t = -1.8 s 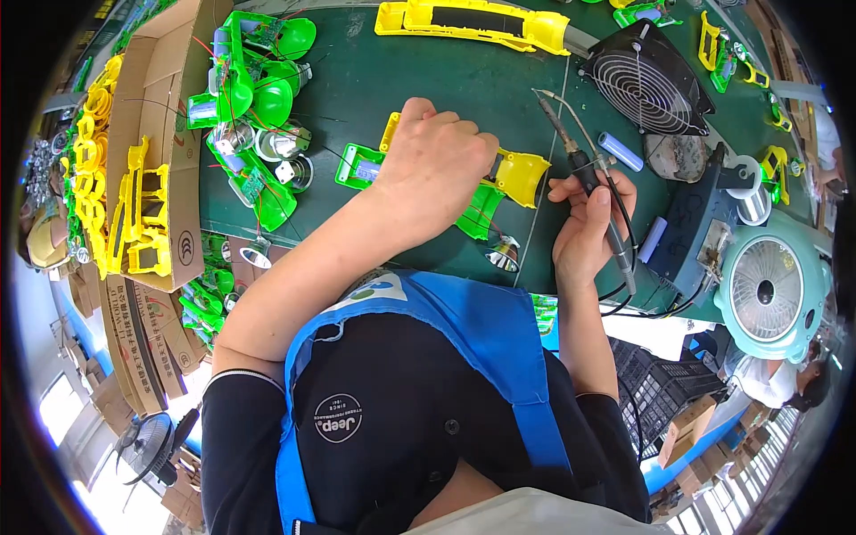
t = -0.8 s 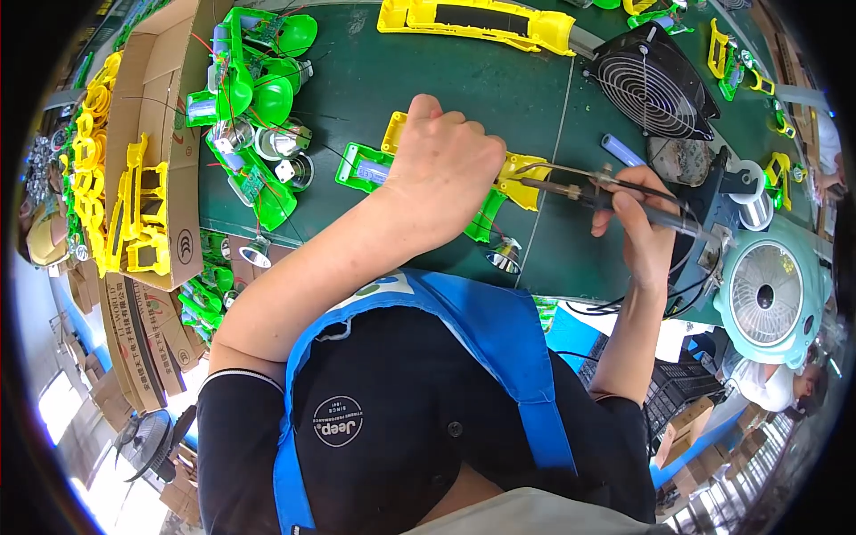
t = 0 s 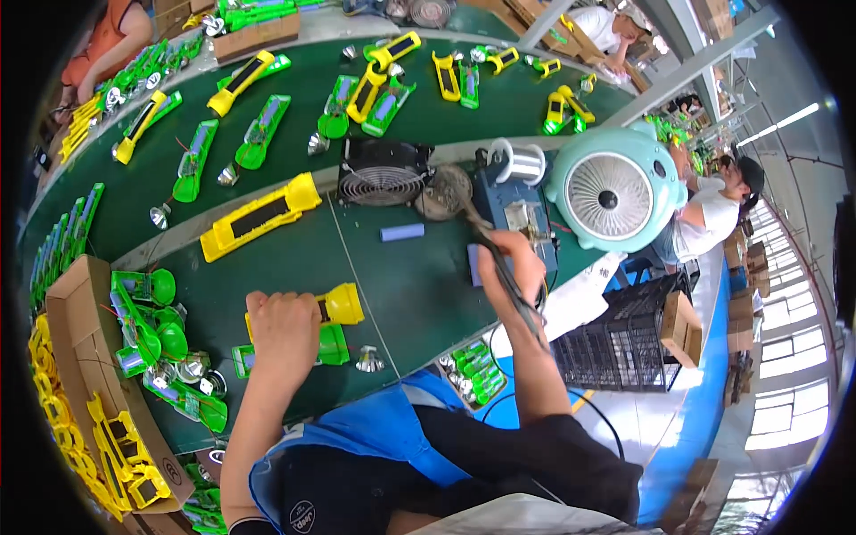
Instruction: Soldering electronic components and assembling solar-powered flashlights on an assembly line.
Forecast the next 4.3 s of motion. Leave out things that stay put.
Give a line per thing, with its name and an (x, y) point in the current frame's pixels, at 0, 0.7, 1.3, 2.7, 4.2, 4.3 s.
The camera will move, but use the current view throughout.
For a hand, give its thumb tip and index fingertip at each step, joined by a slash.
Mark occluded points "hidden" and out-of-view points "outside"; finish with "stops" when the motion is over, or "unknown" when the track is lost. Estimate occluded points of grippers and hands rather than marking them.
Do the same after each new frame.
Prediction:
soldering iron with solder feed tube: (506, 272) (371, 305) (379, 291) (393, 317) (401, 304) (402, 300)
left hand: (310, 310)/(309, 319) (312, 312)/(312, 314) (310, 342)/(306, 339) (306, 364)/(305, 363) (305, 361)/(302, 358) (302, 364)/(301, 354)
right hand: (483, 245)/(496, 233) (357, 314)/(362, 291) (378, 299)/(382, 277) (382, 315)/(381, 308) (401, 300)/(396, 288) (404, 295)/(400, 282)

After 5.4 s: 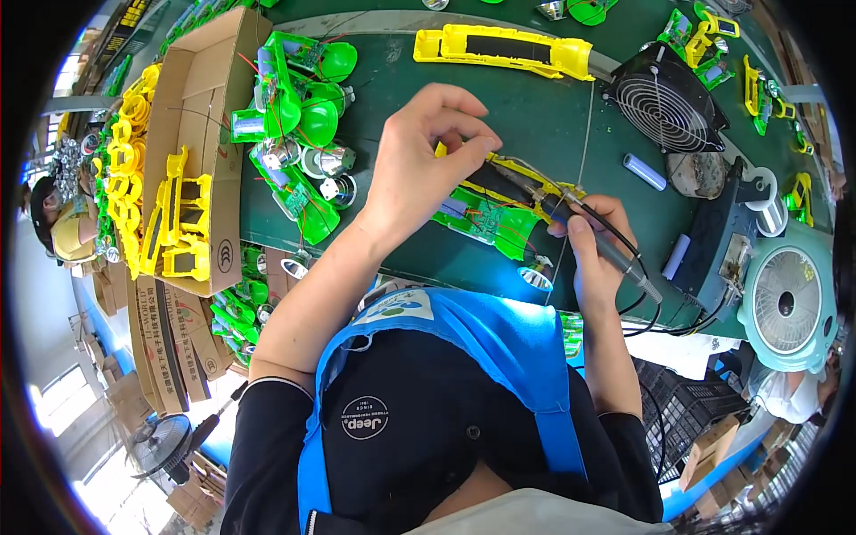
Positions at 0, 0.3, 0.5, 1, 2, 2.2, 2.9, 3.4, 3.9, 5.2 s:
soldering iron with solder feed tube: (572, 222) (570, 219) (571, 223) (572, 216) (566, 209) (587, 212) (568, 213) (585, 214) (613, 219) (635, 220)
yellow flashlight shell with solar panel: (508, 181) (508, 181) (508, 181) (508, 181) (508, 181) (508, 181) (508, 181) (508, 181) (508, 181) outside
green flashlight body with battery and reflector: (461, 211) (461, 211) (461, 211) (461, 211) (461, 211) (461, 211) (461, 211) (461, 211) (461, 211) (512, 15)
left hand: (490, 148)/(480, 124) (512, 155)/(511, 137) (481, 156)/(487, 150) (438, 168)/(439, 164) (446, 163)/(444, 164) (446, 162)/(444, 163) (448, 161)/(444, 162) (446, 163)/(442, 164) (442, 160)/(443, 162) (415, 51)/outside
right hand: (572, 216)/(577, 207) (567, 215)/(571, 207) (567, 215)/(572, 206) (570, 212)/(575, 204) (560, 196)/(565, 189) (583, 204)/(583, 195) (559, 205)/(564, 194) (583, 208)/(585, 198) (632, 227)/(626, 210) (655, 232)/(644, 214)

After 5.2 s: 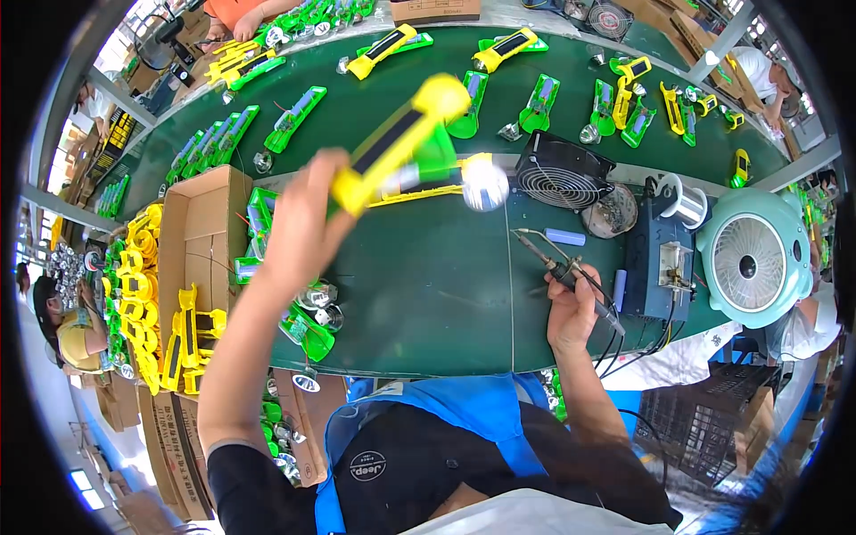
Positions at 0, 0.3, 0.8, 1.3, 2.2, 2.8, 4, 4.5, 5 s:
soldering iron with solder feed tube: (567, 277) (562, 277) (542, 289) (554, 302) (599, 282) (609, 262) (575, 276) (530, 267) (538, 263)
yellow flashlight shell with solar panel: (397, 142) (380, 87) (415, 80) stops
green flashlight body with battery and reflector: (415, 163) (392, 98) hidden hidden (415, 109) stops
green flashlight body with battery and reflector: (539, 103) (539, 103) (552, 96) (611, 103) (187, 404) hidden hidden hidden hidden
green flashlight body with battery and reflector: (605, 106) (605, 106) (605, 106) (600, 82) (173, 435) hidden hidden hidden hidden
green flashlight body with battery and reflector: (469, 103) (469, 103) (469, 103) (469, 103) (469, 103) (469, 103) (469, 103) (503, 105) (377, 255)
left hand: (358, 206)/(347, 161) (377, 125)/(357, 100) (540, 98)/(541, 80) (604, 104)/(602, 81) (174, 357)/(108, 288) (244, 370)/(229, 367) (433, 232)/(439, 219) (520, 106)/(515, 90) (391, 280)/(367, 221)
right hand: (586, 278)/(574, 268) (578, 278)/(568, 271) (543, 289)/(542, 282) (538, 297)/(547, 287) (578, 270)/(578, 258) (602, 264)/(602, 251) (567, 302)/(579, 272) (516, 279)/(525, 257) (524, 258)/(528, 238)

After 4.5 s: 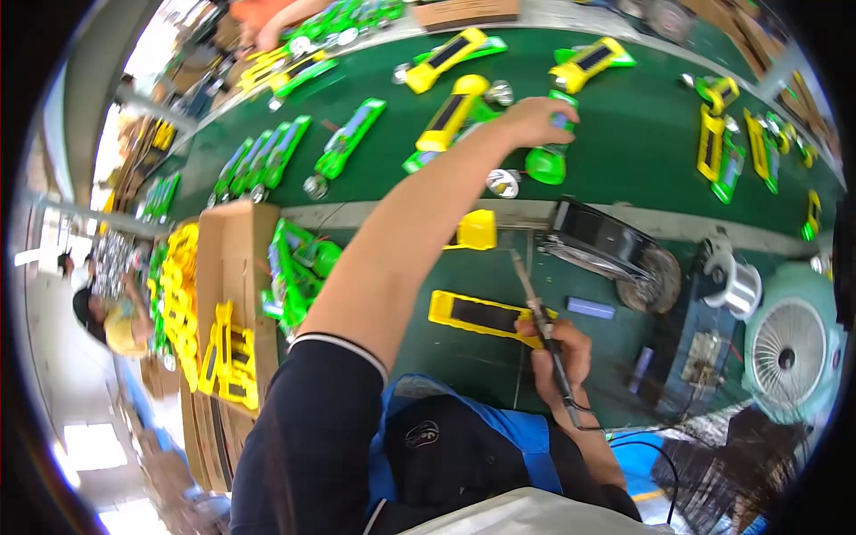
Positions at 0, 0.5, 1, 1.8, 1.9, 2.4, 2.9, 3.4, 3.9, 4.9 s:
soldering iron with solder feed tube: (548, 341) (558, 338) (624, 408) (562, 390) (562, 392) (554, 392) (550, 392) (563, 390) (595, 371) (551, 339)
green flashlight body with battery and reflector: (552, 138) (380, 333) (451, 359) (451, 359) (451, 359) (451, 359) (451, 359) (451, 359) (438, 366) (430, 362)
left hand: (572, 138)/(569, 117) (394, 352)/(378, 289) (415, 384)/(428, 371) (460, 358)/(461, 356) (458, 360)/(459, 358) (459, 355)/(457, 353) (459, 356)/(458, 354) (458, 357)/(458, 354) (445, 365)/(443, 356) (453, 312)/(448, 312)
right hand: (531, 352)/(546, 329) (543, 332)/(553, 309) (641, 436)/(643, 408) (567, 393)/(575, 381) (567, 395)/(574, 383) (556, 391)/(563, 383) (546, 396)/(558, 386) (568, 400)/(578, 380) (592, 393)/(613, 365) (547, 331)/(548, 323)

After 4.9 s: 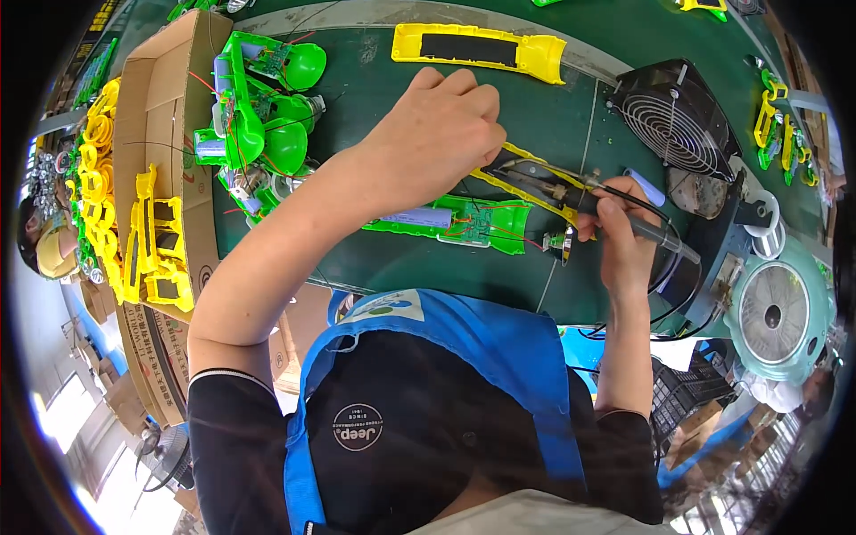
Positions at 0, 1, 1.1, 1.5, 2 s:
soldering iron with solder feed tube: (602, 210) (608, 214) (616, 215) (607, 212) (640, 197)
left hand: (480, 151)/(474, 150) (475, 150)/(473, 151) (474, 151)/(474, 151) (479, 146)/(475, 149) (509, 205)/(517, 202)
right hand: (603, 198)/(598, 189) (613, 214)/(611, 198) (623, 217)/(620, 199) (618, 219)/(617, 202) (637, 192)/(643, 171)

